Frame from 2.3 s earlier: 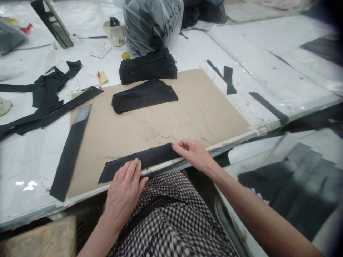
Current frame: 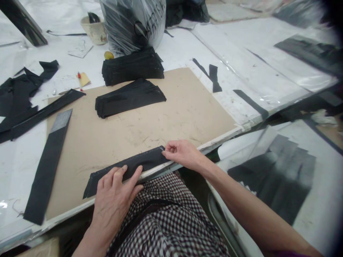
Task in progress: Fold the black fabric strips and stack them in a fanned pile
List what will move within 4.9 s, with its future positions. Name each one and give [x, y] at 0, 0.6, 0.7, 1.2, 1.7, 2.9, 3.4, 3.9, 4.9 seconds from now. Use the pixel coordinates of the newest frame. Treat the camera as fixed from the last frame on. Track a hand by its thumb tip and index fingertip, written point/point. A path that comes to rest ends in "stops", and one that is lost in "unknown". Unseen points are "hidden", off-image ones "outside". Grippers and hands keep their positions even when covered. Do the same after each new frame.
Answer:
left hand: [136, 183]/[140, 168] [137, 182]/[138, 170] [140, 179]/[141, 170] [143, 178]/[147, 169] [145, 178]/[146, 169] [161, 168]/[164, 159] stops
right hand: [165, 153]/[169, 157] [166, 154]/[164, 151] [166, 154]/[163, 152] [166, 154]/[162, 155] [168, 150]/[167, 156] [173, 152]/[174, 155] [174, 152]/[174, 155] [172, 151]/[173, 155] [176, 165]/[168, 158]

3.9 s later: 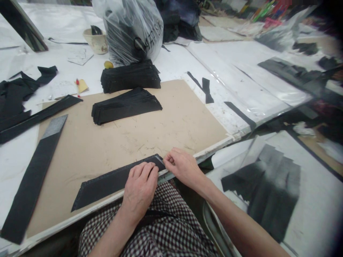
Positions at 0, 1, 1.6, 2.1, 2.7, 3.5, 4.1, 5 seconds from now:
black fabric strip with angled ends: [120, 180] [120, 180] [120, 180] [120, 181] [123, 178] [126, 176] [127, 175] [130, 173]
left hand: [155, 176]/[158, 168] [156, 177]/[159, 166] [155, 176]/[158, 165] [152, 176]/[158, 165] [65, 206]/[64, 202] [58, 203]/[62, 193] [73, 202]/[72, 193] [90, 201]/[85, 184]
right hand: [167, 160]/[168, 164] [171, 174]/[162, 167] [159, 181]/[157, 155] [162, 182]/[159, 162] [129, 196]/[116, 192] [100, 201]/[91, 194] stops

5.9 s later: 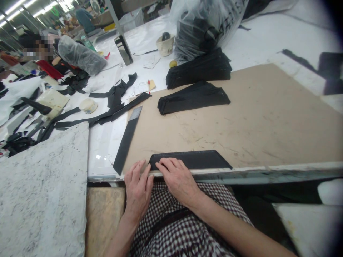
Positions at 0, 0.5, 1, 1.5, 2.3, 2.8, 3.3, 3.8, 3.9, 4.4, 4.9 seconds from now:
black fabric strip with angled ends: [186, 160] [188, 161] [188, 160] [187, 161] [180, 161] [177, 161] [177, 161] [174, 161] [174, 160] [180, 160] [183, 161]
left hand: [151, 176]/[151, 164] [150, 164]/[150, 161] [150, 165]/[148, 161] [149, 164]/[146, 161] [148, 158]/[146, 153] [148, 153]/[150, 154] [147, 161]/[152, 156] [154, 162]/[159, 158] [156, 161]/[160, 158] [166, 161]/[170, 157] [174, 161]/[181, 155]
right hand: [163, 173]/[157, 164] [164, 173]/[157, 165] [164, 173]/[157, 165] [164, 172]/[157, 165] [158, 161]/[159, 156] [159, 156]/[156, 153] [163, 158]/[158, 156] [178, 158]/[172, 155] [180, 158]/[174, 155] [189, 158]/[185, 154] [203, 159]/[197, 155]

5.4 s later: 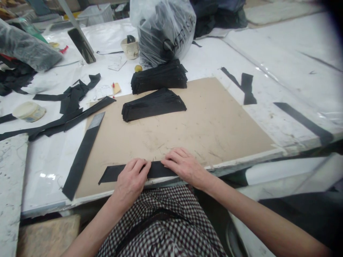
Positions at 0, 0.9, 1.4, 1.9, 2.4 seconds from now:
left hand: [146, 171]/[152, 163] [160, 169]/[166, 160] [159, 171]/[165, 161] [124, 178]/[129, 167] [112, 177]/[110, 175]
right hand: [167, 167]/[162, 162] [174, 169]/[166, 161] [175, 168]/[171, 161] [171, 170]/[164, 162] [168, 167]/[168, 165]

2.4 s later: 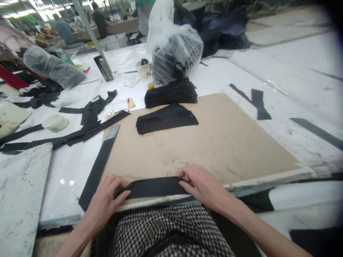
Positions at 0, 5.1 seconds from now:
left hand: [127, 189]/[125, 188] [125, 183]/[130, 182]

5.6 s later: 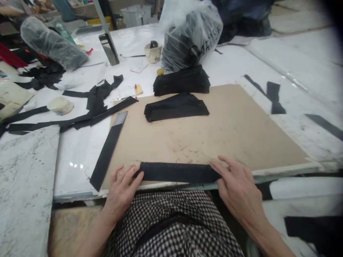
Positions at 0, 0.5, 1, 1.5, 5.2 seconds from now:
black fabric strip with angled ends: [178, 173] [165, 176] [165, 173] [154, 175] hidden
black fabric strip with gray tip: [108, 149] [108, 149] [109, 148] [111, 149] [157, 178]
left hand: [136, 180]/[144, 174] [126, 187]/[133, 179] [97, 170]/[96, 162] [97, 155]/[100, 158] [142, 177]/[138, 168]
right hand: [221, 176]/[211, 163] [187, 190]/[176, 178] [184, 189]/[175, 178] [142, 158]/[131, 157] [199, 169]/[209, 176]

